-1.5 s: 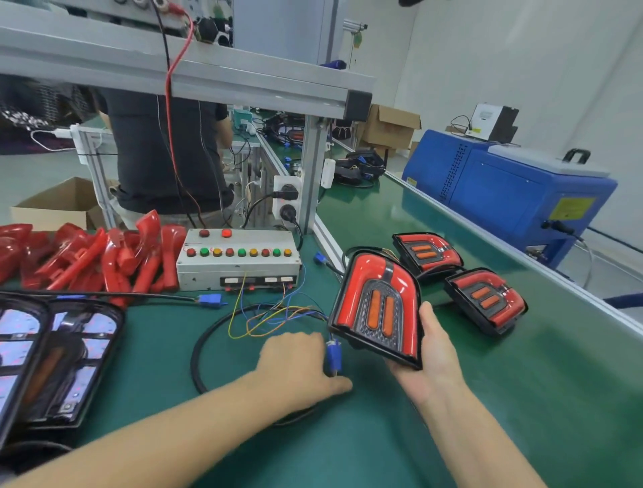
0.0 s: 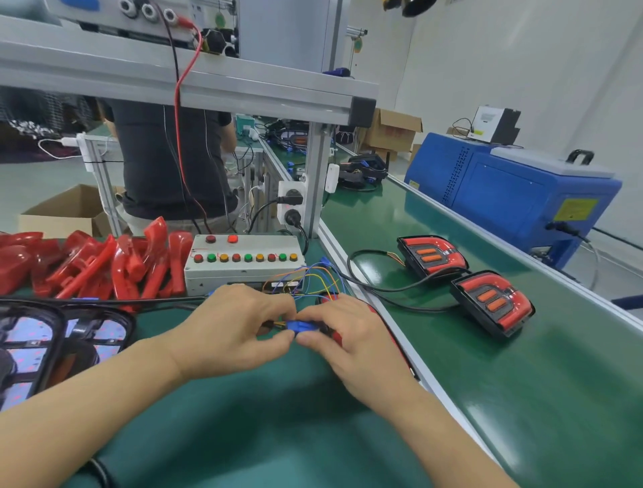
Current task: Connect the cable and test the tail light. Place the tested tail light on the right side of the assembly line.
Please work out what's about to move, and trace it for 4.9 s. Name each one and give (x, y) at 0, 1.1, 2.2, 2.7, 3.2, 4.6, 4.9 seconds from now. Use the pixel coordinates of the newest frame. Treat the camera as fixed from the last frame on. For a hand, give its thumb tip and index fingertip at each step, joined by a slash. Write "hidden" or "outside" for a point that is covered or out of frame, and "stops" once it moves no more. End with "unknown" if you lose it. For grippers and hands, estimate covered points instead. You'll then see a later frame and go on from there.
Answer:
red and black tail light with cable: (382, 334) (382, 334) (360, 336) (374, 349) (580, 321) hidden hidden
white test connector with colored wires: (283, 325) (310, 268) (250, 390) stops
left hand: (292, 334)/(289, 333) (312, 334)/(318, 303) (277, 361)/(271, 355) (328, 370)/(326, 363) (295, 343)/(309, 278) (183, 277)/(206, 272) (52, 241)/(86, 243)
right hand: (294, 330)/(291, 318) (307, 293)/(298, 289) (386, 324)/(399, 344) (386, 335)/(378, 350) (610, 326)/(595, 338) (251, 367)/(255, 374) (109, 385)/(104, 392)

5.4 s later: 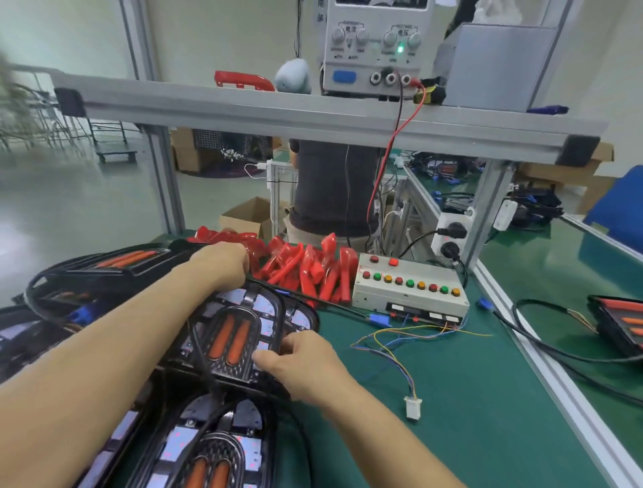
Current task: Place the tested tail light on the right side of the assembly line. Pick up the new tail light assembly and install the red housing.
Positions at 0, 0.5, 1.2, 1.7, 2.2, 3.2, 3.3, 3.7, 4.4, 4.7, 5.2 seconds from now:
black tail light assembly with cable: (231, 337) (274, 317) (522, 350) (487, 369) (479, 371) (500, 366) (500, 366) (500, 366) (483, 374) (490, 365) (496, 358)
curved red plastic lens: hidden hidden hidden hidden hidden (307, 241) (349, 213) (491, 291) (517, 326) (481, 348) (460, 348)
left hand: (229, 273)/(248, 274) (296, 239)/(308, 219) (286, 226)/(287, 228) (242, 358)/(241, 358) (314, 286)/(303, 294) (312, 228)/(309, 230) (351, 207)/(349, 210) (480, 278)/(482, 282) (431, 335)/(442, 331) (451, 304)/(463, 313) (450, 292)/(465, 306)
right hand: (251, 351)/(272, 371) (297, 325)/(284, 315) (527, 343)/(511, 357) (496, 354)/(487, 376) (488, 355)/(486, 371) (502, 335)/(500, 315) (483, 325)/(481, 306) (468, 329)/(468, 313) (500, 366)/(495, 339) (476, 415)/(476, 367) (455, 420)/(468, 377)

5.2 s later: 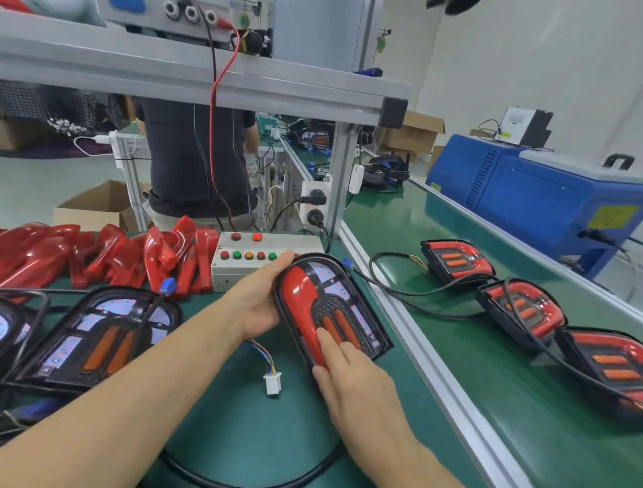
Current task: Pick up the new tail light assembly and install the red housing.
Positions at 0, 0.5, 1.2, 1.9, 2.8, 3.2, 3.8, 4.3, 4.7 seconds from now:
black tail light assembly with cable: (333, 316) (330, 306) (324, 312) (329, 326) (332, 339) (332, 339) (338, 329) (325, 337) (325, 338)
curved red plastic lens: (303, 314) (305, 314) (291, 317) (302, 335) (311, 352) (311, 352) (319, 336) (300, 343) (299, 346)
curved red plastic lens: hidden hidden hidden hidden (219, 211) (320, 275) (353, 304) (349, 310) (348, 306)
left hand: (301, 259)/(317, 270) (301, 266)/(303, 253) (295, 271)/(298, 263) (98, 255)/(83, 255) (208, 241)/(194, 245) (348, 321)/(327, 322) (309, 279)/(308, 294) (316, 278)/(306, 284) (303, 263)/(300, 283)
right hand: (311, 382)/(320, 338) (335, 347)/(326, 339) (300, 366)/(318, 330) (337, 362)/(342, 371) (324, 274)/(327, 274) (327, 293)/(321, 301) (375, 316)/(369, 323) (361, 334)/(352, 319) (365, 333)/(363, 324)

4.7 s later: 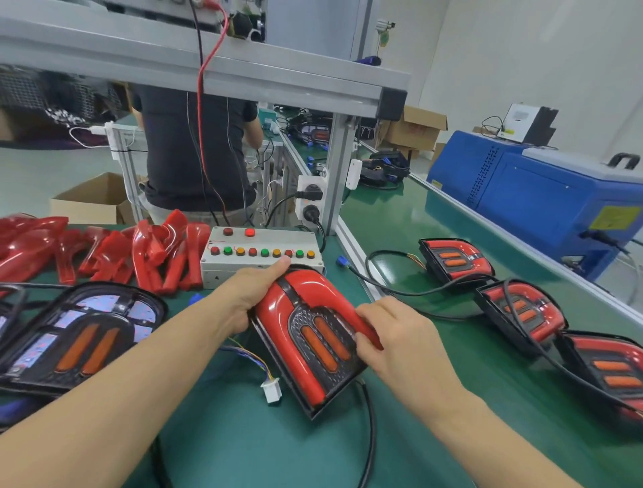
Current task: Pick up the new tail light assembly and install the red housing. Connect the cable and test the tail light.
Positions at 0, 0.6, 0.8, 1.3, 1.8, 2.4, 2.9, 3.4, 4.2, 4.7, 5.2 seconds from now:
black tail light assembly with cable: (314, 339) (312, 347) (315, 346) (322, 345) (337, 309) (445, 254) (456, 251) (453, 245) (416, 265) (373, 322) (374, 314)
curved red plastic lens: (285, 347) (283, 357) (287, 355) (292, 352) (309, 296) (433, 227) (441, 222) (437, 215) (401, 237) (346, 313) (351, 300)
curved red plastic lens: (340, 306) (336, 312) (338, 310) (347, 314) (365, 308) (457, 262) (464, 262) (464, 252) (434, 273) (401, 320) (400, 310)
left hand: (295, 260)/(292, 280) (304, 263)/(301, 285) (308, 268)/(304, 286) (315, 269)/(311, 282) (325, 279)/(340, 267) (206, 317)/(180, 311) (178, 312)/(169, 294) (182, 262)/(170, 273) (192, 183)/(183, 186) (277, 299)/(274, 296) (304, 321)/(310, 319)
right hand: (357, 334)/(355, 325) (346, 346)/(340, 327) (354, 341)/(348, 323) (353, 339)/(341, 331) (341, 330)/(344, 311) (464, 231)/(439, 223) (495, 224)/(457, 218) (508, 219)/(454, 213) (476, 243)/(418, 232) (398, 287)/(381, 306) (317, 329)/(305, 333)

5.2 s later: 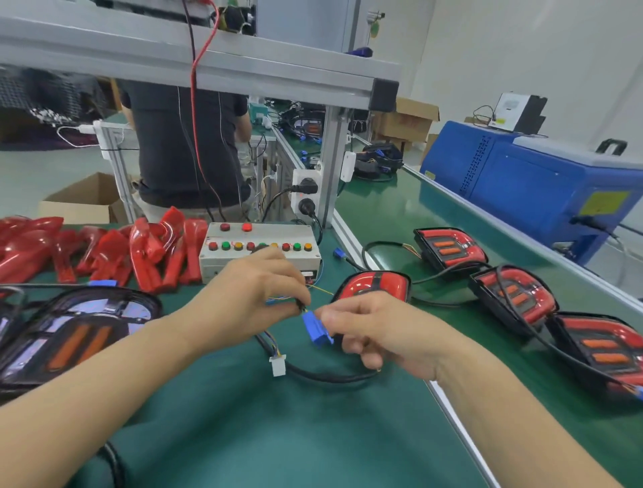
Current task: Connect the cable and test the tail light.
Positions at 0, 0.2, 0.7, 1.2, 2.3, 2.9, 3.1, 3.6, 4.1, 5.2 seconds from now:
black tail light assembly with cable: (372, 295) (372, 295) (372, 295) (372, 295) (422, 299) (368, 304) stops
curved red plastic lens: (350, 288) (350, 288) (350, 288) (350, 288) (399, 284) (345, 297) (342, 296) (341, 292) stops
curved red plastic lens: (397, 288) (397, 288) (397, 288) (397, 288) (451, 297) (398, 298) stops
white test connector with colored wires: (278, 365) (278, 365) (293, 326) (286, 286) (294, 338) (311, 367) stops
left hand: (304, 310)/(310, 308) (301, 302)/(321, 277) (276, 322)/(278, 324) (272, 281)/(277, 287) (294, 335)/(302, 337) (232, 264)/(251, 250) (196, 265)/(204, 241) (202, 262)/(213, 239) (241, 267)/(245, 219) (303, 286)/(293, 240)
right hand: (316, 318)/(305, 322) (304, 341)/(309, 341) (333, 308)/(338, 302) (305, 296)/(310, 290) (441, 298)/(431, 305) (387, 299)/(369, 300) (387, 299)/(371, 296) (407, 295)/(377, 292) stops

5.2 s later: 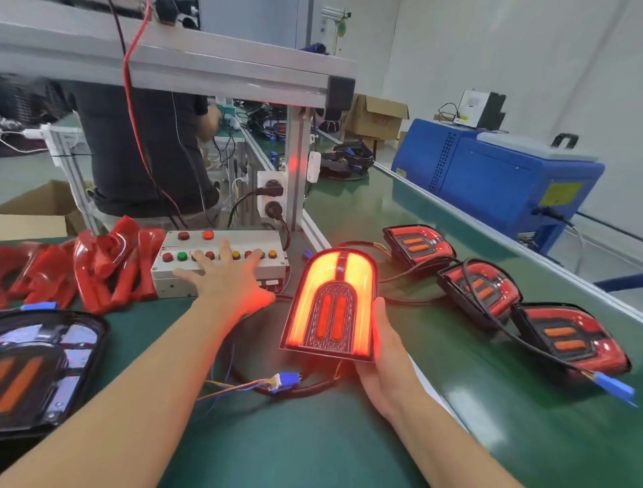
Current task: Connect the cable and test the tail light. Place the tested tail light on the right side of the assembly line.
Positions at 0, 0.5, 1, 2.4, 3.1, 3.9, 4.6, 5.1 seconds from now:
black tail light assembly with cable: (333, 305) (333, 306) (334, 306) (347, 312) (346, 312) (347, 283) (502, 240) (486, 261)
curved red plastic lens: (305, 298) (307, 299) (308, 298) (321, 296) (322, 299) (326, 270) (487, 220) hidden
curved red plastic lens: (364, 300) (366, 301) (366, 301) (375, 311) (376, 305) (380, 279) (539, 240) hidden
white test connector with colored wires: (275, 381) (275, 381) (275, 381) (230, 296) (254, 368) (290, 369) stops
left hand: (271, 293)/(259, 245) (273, 288)/(262, 243) (269, 281)/(265, 247) (231, 302)/(241, 291) (236, 311)/(233, 316) (246, 380)/(256, 365) (263, 329)/(256, 313) (226, 361)/(235, 327)
right hand: (374, 300)/(344, 293) (375, 299)/(343, 296) (378, 298)/(346, 296) (282, 332)/(282, 324) (350, 320)/(394, 318) (351, 293)/(349, 296) (500, 240)/(506, 253) (503, 249)/(508, 267)

